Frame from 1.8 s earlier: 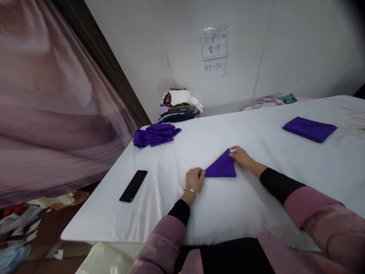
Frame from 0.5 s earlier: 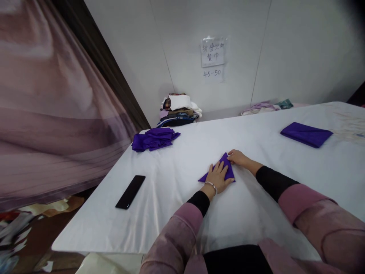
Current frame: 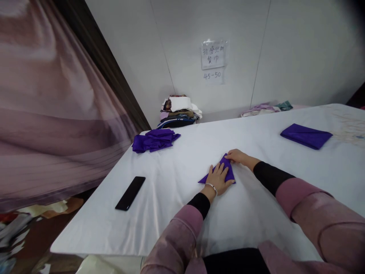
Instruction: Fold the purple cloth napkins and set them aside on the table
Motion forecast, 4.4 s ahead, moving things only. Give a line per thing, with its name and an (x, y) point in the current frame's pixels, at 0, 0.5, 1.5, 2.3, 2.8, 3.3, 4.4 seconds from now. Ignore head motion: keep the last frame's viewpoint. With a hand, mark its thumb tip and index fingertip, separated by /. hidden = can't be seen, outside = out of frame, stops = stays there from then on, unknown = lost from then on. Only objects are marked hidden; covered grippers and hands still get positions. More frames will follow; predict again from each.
left hand: (235, 180)/(228, 167) (235, 182)/(230, 168) (234, 182)/(230, 169) (237, 183)/(231, 169) (206, 193)/(197, 181) (231, 180)/(224, 167) (230, 178)/(219, 167)
right hand: (224, 157)/(229, 159) (223, 157)/(229, 160) (226, 155)/(227, 156) (218, 166)/(213, 159) (218, 170)/(214, 161) (222, 168)/(216, 163) (214, 159)/(212, 154)

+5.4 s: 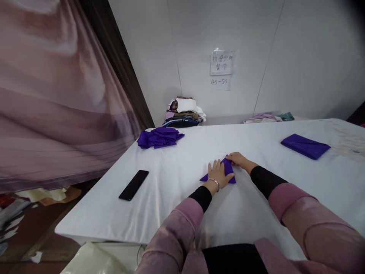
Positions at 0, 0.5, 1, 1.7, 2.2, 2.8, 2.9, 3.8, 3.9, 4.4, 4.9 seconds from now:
purple triangular folded napkin: (222, 173) (222, 174) (222, 174) (222, 173) (223, 175) (223, 174) (223, 174) (222, 171) (221, 170) (212, 167) (214, 170)
left hand: (232, 173)/(223, 163) (235, 177)/(230, 165) (235, 176)/(229, 166) (237, 178)/(230, 165) (216, 187)/(204, 174) (231, 184)/(220, 168) (231, 184)/(219, 168) (219, 178)/(221, 170) (219, 177)/(222, 171) (206, 166)/(207, 167) (219, 171)/(217, 163)
right hand: (224, 157)/(228, 161) (225, 158)/(228, 161) (227, 158)/(230, 159) (220, 165)/(215, 157) (217, 171)/(214, 162) (219, 168)/(214, 161) (219, 168)/(214, 161) (220, 163)/(216, 158) (220, 162)/(215, 158) (227, 168)/(222, 166) (227, 171)/(228, 173)

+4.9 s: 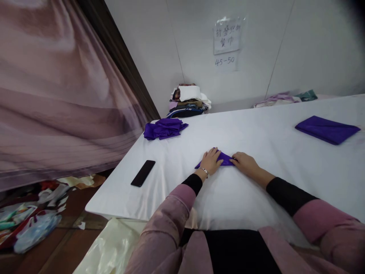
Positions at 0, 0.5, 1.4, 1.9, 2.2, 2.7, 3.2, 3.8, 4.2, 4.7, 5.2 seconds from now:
left hand: (222, 160)/(220, 151) (224, 162)/(221, 153) (222, 166)/(222, 155) (221, 162)/(219, 153) (205, 165)/(202, 157) (219, 166)/(213, 155) (211, 163)/(203, 154) (225, 161)/(218, 151) (223, 159)/(217, 150) (216, 156)/(216, 150) (211, 154)/(209, 146)
right hand: (230, 160)/(231, 161) (238, 160)/(238, 162) (206, 170)/(206, 155) (218, 168)/(218, 154) (219, 169)/(217, 155) (219, 170)/(218, 155) (219, 170)/(217, 155) (227, 173)/(225, 158) (237, 174)/(234, 159) (220, 153)/(218, 149) (218, 156)/(217, 152)

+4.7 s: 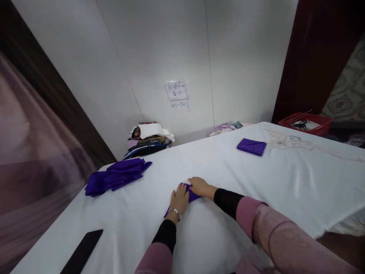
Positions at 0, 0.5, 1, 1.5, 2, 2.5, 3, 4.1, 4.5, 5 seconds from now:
purple triangular folded napkin: (186, 196) (188, 195) (181, 174) (193, 208) (193, 208) (194, 207) (194, 208) (193, 210) stops
left hand: (187, 193)/(186, 185) (182, 191)/(179, 182) (178, 183)/(181, 180) (200, 223)/(199, 214) (203, 212)/(196, 197) (203, 212)/(196, 197) (203, 212)/(197, 197) (205, 214)/(198, 198) (184, 216)/(177, 205) (170, 211)/(170, 212)
right hand: (190, 188)/(188, 184) (189, 192)/(188, 188) (189, 177)/(184, 178) (206, 210)/(199, 211) (203, 217)/(196, 203) (202, 191)/(208, 196) (203, 191)/(208, 194) (196, 208)/(193, 195) stops

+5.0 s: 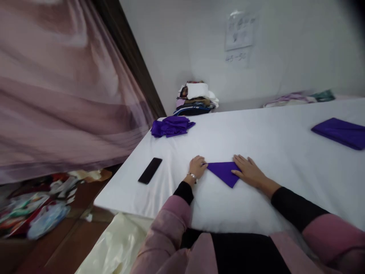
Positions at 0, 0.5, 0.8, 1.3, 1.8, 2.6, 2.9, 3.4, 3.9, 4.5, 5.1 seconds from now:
purple triangular folded napkin: (226, 171) (224, 170) (225, 169) (224, 169) (225, 168) (224, 169) (224, 169) (224, 169) (224, 169) (227, 175) (255, 152)
left hand: (206, 164)/(206, 165) (201, 160)/(202, 164) (214, 159)/(214, 155) (234, 174)/(227, 160) (234, 173)/(228, 160) unknown
right hand: (231, 171)/(231, 158) (231, 169)/(230, 155) (230, 169)/(230, 155) (232, 167)/(230, 155) (239, 163)/(242, 151) (235, 162)/(233, 155) (230, 163)/(231, 161) (232, 169)/(229, 158) (231, 164)/(232, 159) (236, 170)/(232, 165) (261, 152)/(260, 152)

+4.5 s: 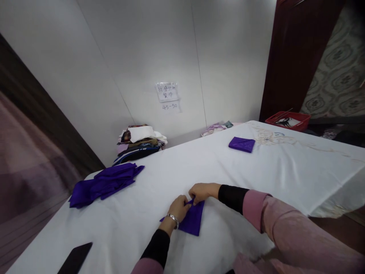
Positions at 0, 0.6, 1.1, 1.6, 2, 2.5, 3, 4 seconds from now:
purple triangular folded napkin: (189, 216) (205, 178) (221, 155) (223, 149) stops
right hand: (195, 206)/(191, 201) (209, 176)/(208, 177) (221, 152)/(222, 153) (226, 148)/(228, 148) (227, 149)/(230, 149) (223, 154)/(224, 148) (224, 157)/(226, 151) (232, 155)/(233, 153)

